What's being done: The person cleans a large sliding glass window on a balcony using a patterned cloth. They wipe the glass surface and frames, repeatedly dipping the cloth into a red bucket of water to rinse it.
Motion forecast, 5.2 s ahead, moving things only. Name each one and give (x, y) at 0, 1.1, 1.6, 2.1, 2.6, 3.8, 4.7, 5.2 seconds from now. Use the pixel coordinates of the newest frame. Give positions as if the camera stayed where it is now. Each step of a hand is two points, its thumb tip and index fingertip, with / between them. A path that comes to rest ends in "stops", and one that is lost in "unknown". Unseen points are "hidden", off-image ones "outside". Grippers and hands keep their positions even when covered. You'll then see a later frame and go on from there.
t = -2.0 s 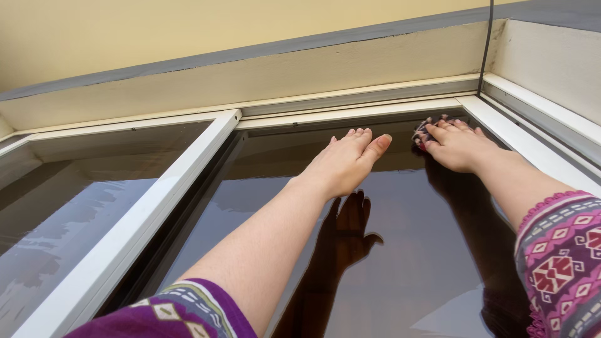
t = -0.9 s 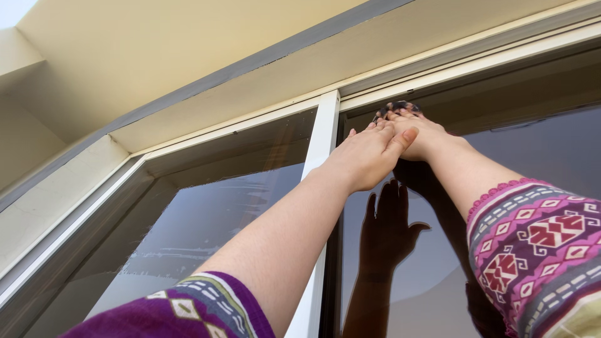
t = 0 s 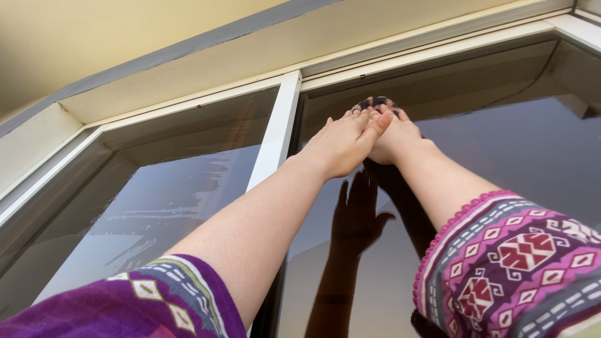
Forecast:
patterned black, beige and maroon cloth: (377, 110) (402, 118) (331, 133) (302, 177) (322, 169) (335, 146) (428, 93) (460, 76)
left hand: (384, 121)/(371, 116) (356, 133)/(343, 125) (311, 121)/(304, 117) (307, 129)/(299, 124) (308, 123)/(299, 113) (317, 116)/(315, 110) (406, 86)/(391, 81) (418, 55)/(397, 54)
right hand: (365, 138)/(363, 114) (381, 135)/(393, 106) (306, 161)/(309, 135) (294, 188)/(285, 176) (341, 156)/(340, 145) (319, 166)/(317, 149) (420, 126)/(421, 92) (442, 100)/(449, 75)

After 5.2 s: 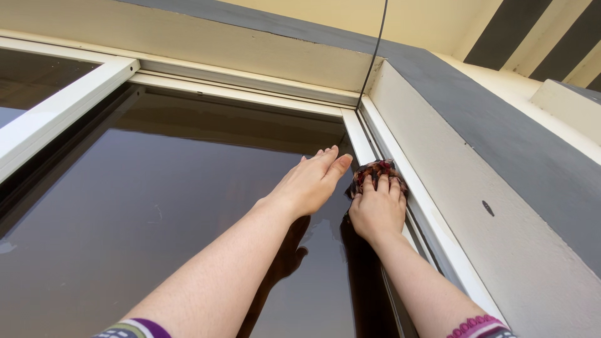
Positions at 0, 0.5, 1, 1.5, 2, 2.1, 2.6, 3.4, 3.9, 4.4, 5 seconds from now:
patterned black, beige and maroon cloth: (377, 179) (375, 136) (384, 176) (272, 184) (196, 215) (178, 223) (63, 270) (267, 300) (173, 334) outside outside
left hand: (344, 158)/(333, 144) (365, 143)/(352, 131) (310, 152)/(300, 141) (218, 167)/(221, 158) (162, 188)/(172, 177) (159, 195)/(168, 183) (179, 242)/(191, 225) (183, 312)/(195, 275) outside outside outside
right hand: (358, 194)/(370, 174) (365, 150)/(370, 133) (375, 197)/(379, 172) (260, 209)/(262, 184) (134, 230)/(140, 190) (119, 244)/(123, 208) (56, 320)/(66, 299) outside/(262, 299) outside/(156, 331) outside outside

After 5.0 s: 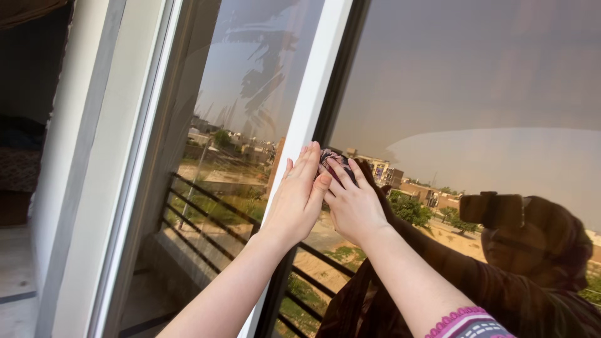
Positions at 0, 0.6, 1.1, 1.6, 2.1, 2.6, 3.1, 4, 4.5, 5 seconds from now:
patterned black, beige and maroon cloth: (338, 166) (581, 145) outside (523, 161) (376, 137) (318, 180) (299, 223) (297, 246) outside outside
left hand: (329, 175)/(314, 144) (520, 205)/(486, 151) (582, 256)/(532, 187) (441, 300)/(405, 238) (313, 308)/(286, 253) outside/(232, 287) (259, 322)/(244, 273) outside/(240, 337) outside outside
right hand: (336, 204)/(323, 174) (531, 184)/(552, 144) (571, 231)/(589, 182) (483, 200)/(482, 166) (364, 174)/(354, 145) (311, 221)/(300, 191) (307, 245)/(297, 226) (282, 298)/(284, 267) outside outside

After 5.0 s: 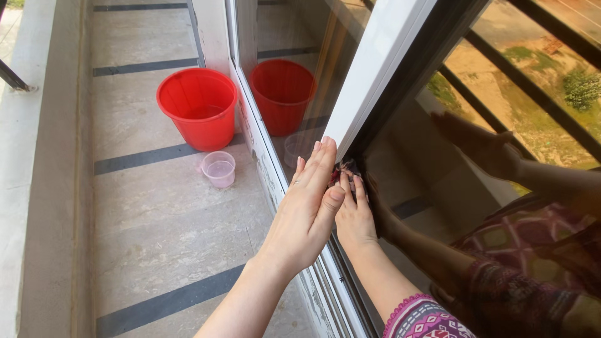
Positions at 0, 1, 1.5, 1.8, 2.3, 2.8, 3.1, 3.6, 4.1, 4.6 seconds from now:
patterned black, beige and maroon cloth: (347, 178) (326, 218) (360, 291) outside outside outside outside hidden hidden hidden
left hand: (343, 186)/(328, 139) (316, 229)/(311, 199) (327, 292)/(327, 251) outside/(329, 289) outside unknown
right hand: (338, 211)/(335, 182) (333, 233)/(330, 220) (355, 323)/(354, 297) outside outside outside outside unknown

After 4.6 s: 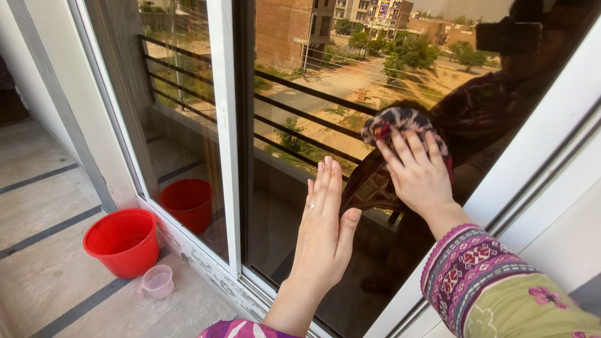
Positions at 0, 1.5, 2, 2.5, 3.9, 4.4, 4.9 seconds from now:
patterned black, beige and maroon cloth: (404, 136) (331, 301) (308, 246) (352, 158) (360, 280) (343, 310) (309, 287)
left hand: (356, 206)/(332, 162) (285, 291)/(262, 267) (297, 280)/(270, 249) (308, 256)/(278, 214) (314, 266)/(285, 230) (297, 277)/(272, 252) (268, 285)/(243, 266)
right hand: (389, 166)/(381, 139) (346, 323)/(337, 310) (319, 264)/(310, 251) (360, 183)/(346, 165) (380, 303)/(364, 285) (360, 328)/(346, 313) (322, 304)/(309, 291)

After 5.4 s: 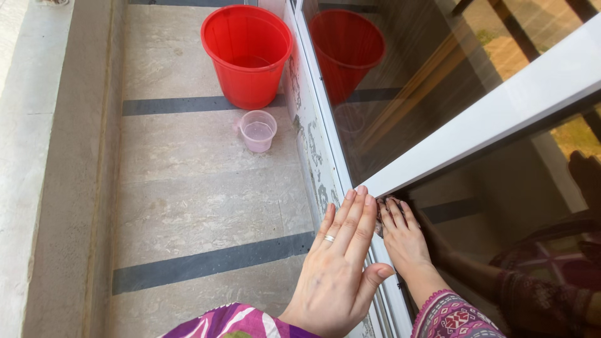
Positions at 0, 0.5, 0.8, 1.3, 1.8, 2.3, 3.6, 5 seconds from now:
patterned black, beige and maroon cloth: (387, 210) (477, 166) outside hidden hidden hidden (396, 326) (276, 171)
left hand: (393, 266)/(366, 200) outside/(536, 201) unknown
right hand: (391, 241)/(385, 213) (478, 217)/(472, 168) outside unknown

